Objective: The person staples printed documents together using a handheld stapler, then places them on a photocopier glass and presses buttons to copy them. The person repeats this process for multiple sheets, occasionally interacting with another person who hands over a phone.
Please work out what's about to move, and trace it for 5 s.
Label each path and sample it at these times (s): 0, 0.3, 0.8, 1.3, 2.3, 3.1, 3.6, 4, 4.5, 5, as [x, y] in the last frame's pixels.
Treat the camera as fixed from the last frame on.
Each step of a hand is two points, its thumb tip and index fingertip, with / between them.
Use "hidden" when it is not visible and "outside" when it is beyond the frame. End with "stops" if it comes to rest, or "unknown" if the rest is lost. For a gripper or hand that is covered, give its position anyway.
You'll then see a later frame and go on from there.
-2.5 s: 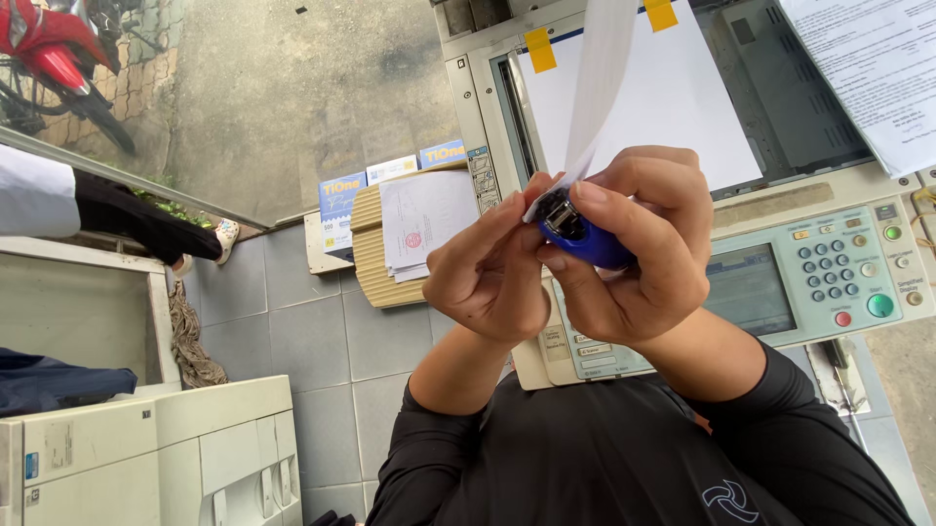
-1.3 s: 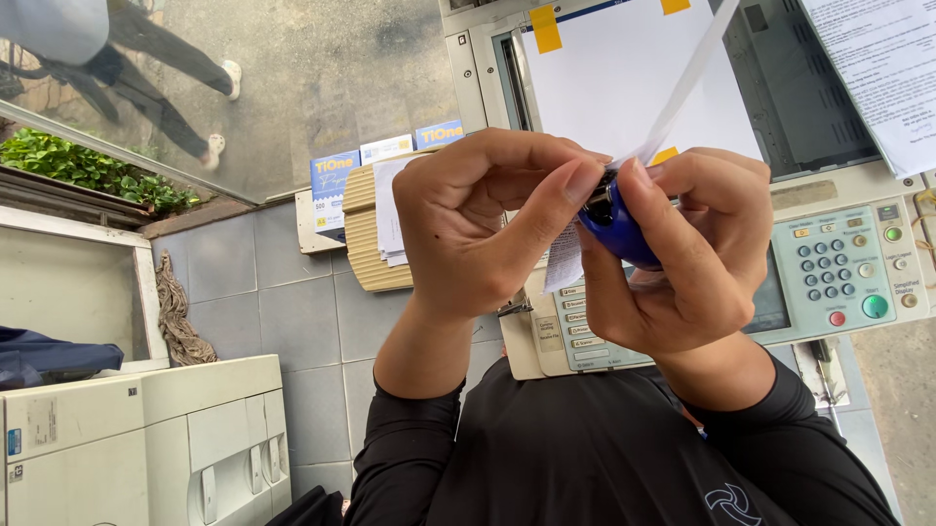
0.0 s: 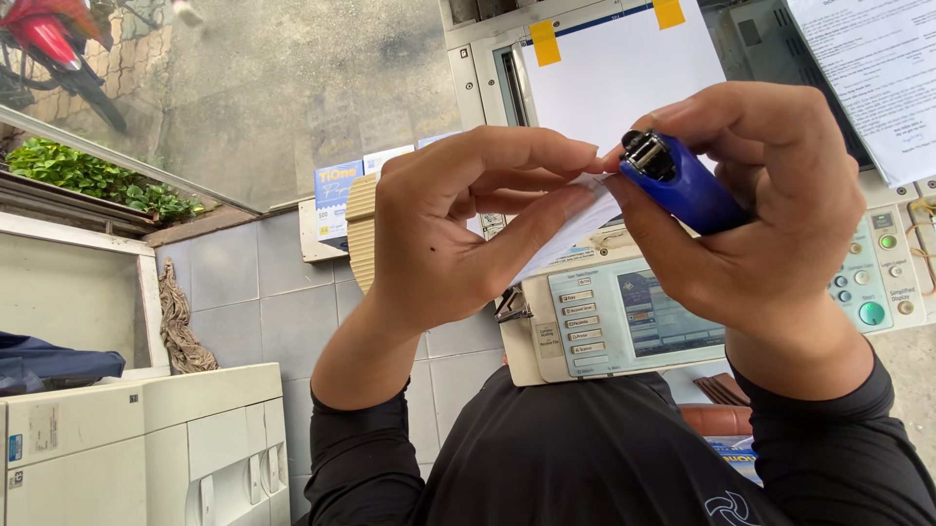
blue handheld stapler: [683, 183] [664, 239] [605, 212] [604, 176] [647, 154] [887, 222] outside outside outside outside
white cover sheet with yellow tape tabs: [622, 85] [622, 85] [622, 85] [622, 85] [622, 85] [622, 85] [622, 85] [622, 85] [622, 85] [681, 102]
printed paper sheet: [573, 222] [566, 187] [494, 286] [440, 324] hidden hidden [822, 103] [876, 53] outside outside
printed paper sheet: [573, 222] [591, 179] [541, 261] [526, 276] hidden hidden [780, 133] [800, 105] [818, 105] [836, 105]
left hand: [576, 193]/[573, 162] [560, 168]/[555, 130] [562, 181]/[556, 147] [571, 162]/[554, 109] [603, 145]/[582, 46] unknown
right hand: [631, 165]/[691, 112] [615, 211]/[664, 180] [558, 189]/[603, 143] [578, 152]/[636, 116] [629, 138]/[692, 77] unknown

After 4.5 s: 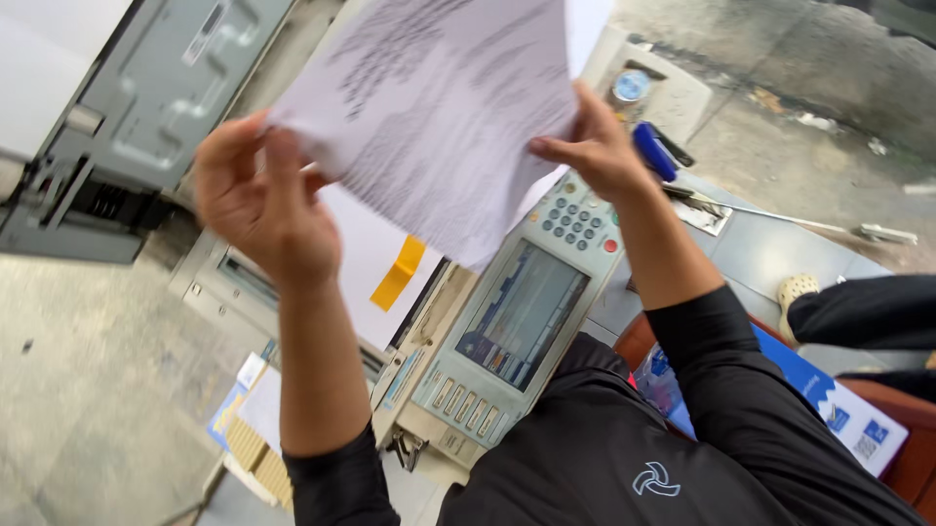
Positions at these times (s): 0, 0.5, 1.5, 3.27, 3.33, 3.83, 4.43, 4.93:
white cover sheet with yellow tape tabs: [373, 263] [368, 217] [343, 150] hidden hidden [314, 191] [374, 201] [350, 198]
printed paper sheet: [446, 117] outside [598, 143] [314, 248] [310, 246] [374, 254] stops
left hand: [271, 133]/[262, 127] [423, 269]/[402, 246] [325, 206]/[327, 189] unknown
right hand: [531, 149]/[536, 96] [626, 83]/[646, 59] [709, 152]/[724, 138] [360, 284]/[336, 253] [357, 282]/[334, 251] [463, 169]/[456, 129] [554, 122]/[559, 99] [632, 201]/[658, 205]

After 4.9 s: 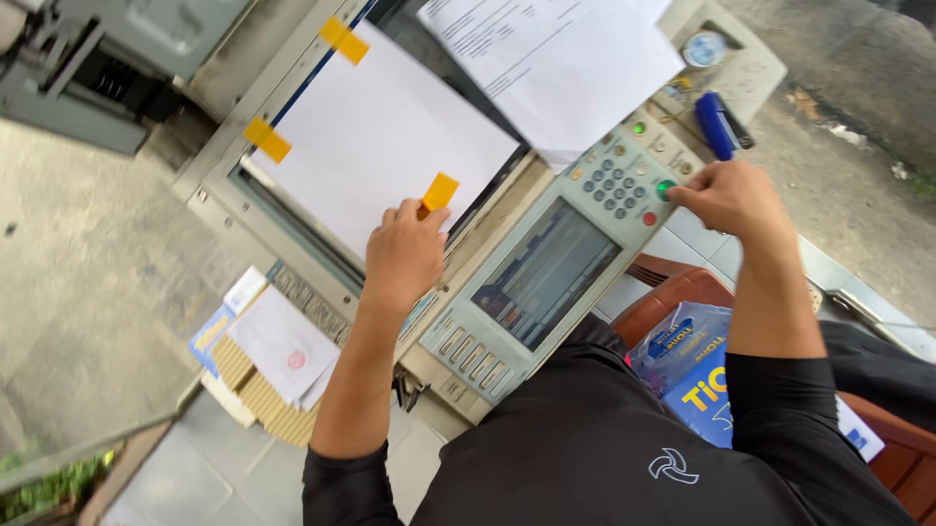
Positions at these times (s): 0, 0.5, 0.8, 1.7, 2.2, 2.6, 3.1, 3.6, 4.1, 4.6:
white cover sheet with yellow tape tabs: [380, 146] [373, 149] [376, 147] [373, 144] [342, 141] [320, 136] [322, 135] [316, 136] [311, 146] [282, 90]
printed paper sheet: [415, 203] [415, 203] [415, 203] [415, 203] [415, 203] [408, 187] [502, 75] [514, 68] [518, 79] [518, 79]
printed paper sheet: [553, 61] [553, 61] [553, 61] [553, 61] [553, 61] [553, 61] [553, 61] [553, 61] outside [457, 114]
left hand: [442, 239]/[444, 213] [432, 235]/[435, 208] [431, 234]/[434, 207] [423, 226]/[429, 203] [410, 213]/[388, 186] [381, 201]/[358, 175] [380, 204]/[361, 180] [378, 208]/[359, 186] [364, 215]/[354, 185] [245, 129]/[222, 90]
right hand: [669, 194]/[693, 202] [664, 187]/[663, 198] [664, 185]/[658, 197] [673, 187]/[677, 204] [535, 147]/[548, 144] [466, 166]/[477, 132] [619, 41]/[627, 40] [645, 39]/[652, 15] outside [550, 189]/[545, 189]

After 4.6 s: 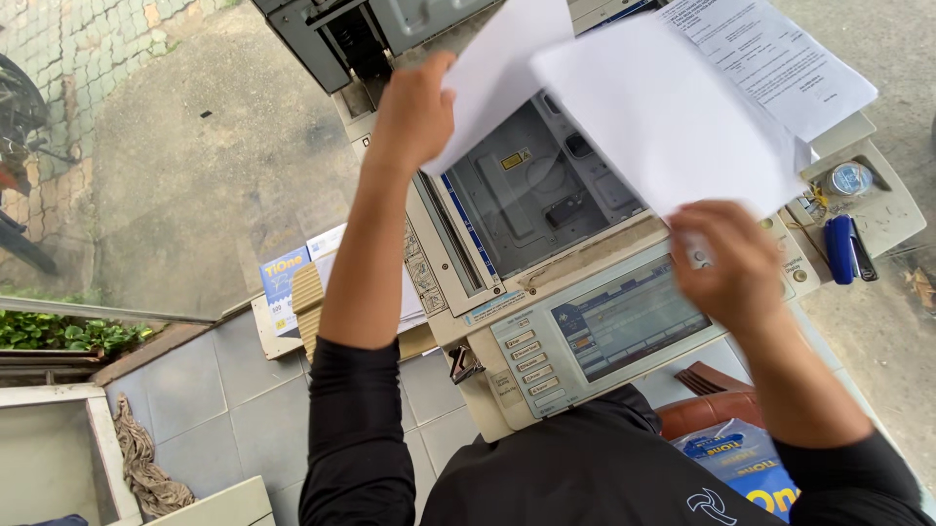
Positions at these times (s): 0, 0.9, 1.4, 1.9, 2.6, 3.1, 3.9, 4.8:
white cover sheet with yellow tape tabs: [494, 73] [496, 55] [501, 54] [534, 79] [530, 147] [536, 153] stops
printed paper sheet: [665, 120] [512, 173] [511, 165] [526, 186] hidden hidden hidden hidden
left hand: [453, 91]/[453, 57] [449, 39]/[450, 47] [447, 46]/[452, 53] [493, 104]/[506, 84] [558, 253]/[556, 219] [564, 249]/[560, 229] [567, 254]/[561, 230] [567, 241]/[550, 222]
right hand: [678, 228]/[675, 225] [488, 236]/[484, 201] [479, 231]/[477, 196] [662, 125]/[678, 99] [778, 263]/[800, 294] [794, 288]/[776, 321] [809, 297]/[783, 323] [777, 233]/[760, 255]

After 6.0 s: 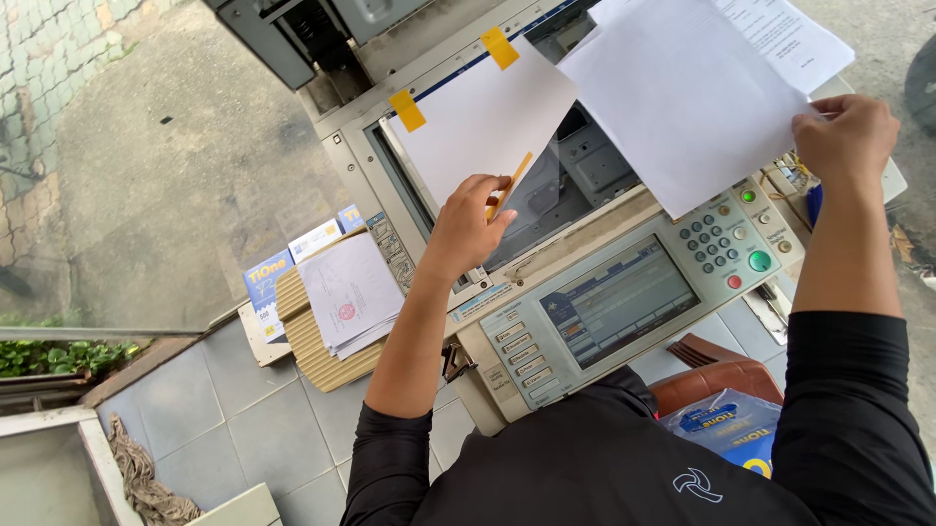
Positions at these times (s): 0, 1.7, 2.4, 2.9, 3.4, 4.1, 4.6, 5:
blue handheld stapler: [813, 202] [813, 202] [813, 202] [813, 202] [813, 202] [821, 195] [744, 109] [510, 212]
printed paper sheet: [588, 51] [614, 183] [537, 221] [515, 219] [504, 226] [434, 241] [583, 260] [525, 352]
printed paper sheet: [687, 102] [595, 198] [513, 238] [493, 235] [488, 238] [443, 234] [579, 268] [513, 368]
left hand: [514, 212]/[508, 181] [469, 192]/[447, 159] [465, 221]/[456, 189] [450, 224]/[445, 192] [459, 219]/[455, 194] [342, 224]/[330, 208] [508, 271]/[487, 167] [493, 321]/[424, 105]
right hand: [804, 121]/[817, 109] [677, 149]/[682, 131] [529, 184]/[544, 166] [517, 190]/[535, 165] [505, 192]/[525, 163] [795, 207]/[837, 191] [814, 56]/[726, 117] [592, 47]/[514, 151]

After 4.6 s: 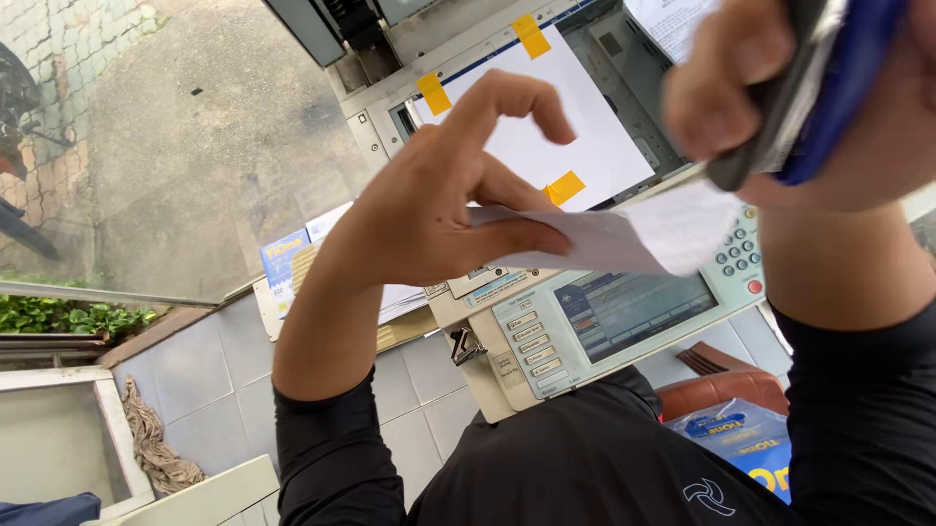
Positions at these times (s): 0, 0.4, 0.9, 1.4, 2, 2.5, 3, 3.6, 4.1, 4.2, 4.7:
blue handheld stapler: [812, 88] [524, 176] [378, 252] [259, 298] hidden [638, 179] hidden hidden [885, 179] stops
printed paper sheet: [622, 237] [535, 336] [526, 361] [511, 364] [506, 349] [337, 253] [372, 250] [400, 231] stops
printed paper sheet: [622, 237] [535, 336] [526, 361] [511, 364] [506, 349] [337, 253] [372, 250] [400, 231] stops
printed paper document: [670, 22] [670, 22] [670, 22] [670, 22] [670, 22] [670, 22] [670, 22] [670, 22] outside outside outside
left hand: [547, 238]/[540, 126] [528, 282]/[488, 55] [512, 289]/[491, 88] [492, 288]/[452, 112] [457, 268]/[432, 141] [286, 260]/[282, 259] [341, 239]/[330, 242] [359, 239]/[335, 234] [370, 259]/[362, 256] [375, 244]/[367, 241] [525, 160]/[524, 154]
right hand: [893, 38]/[786, 104] outside/[576, 102] [586, 28]/[475, 76] [535, 36]/[438, 68] [499, 60]/[421, 89] [669, 104]/[656, 96] unknown

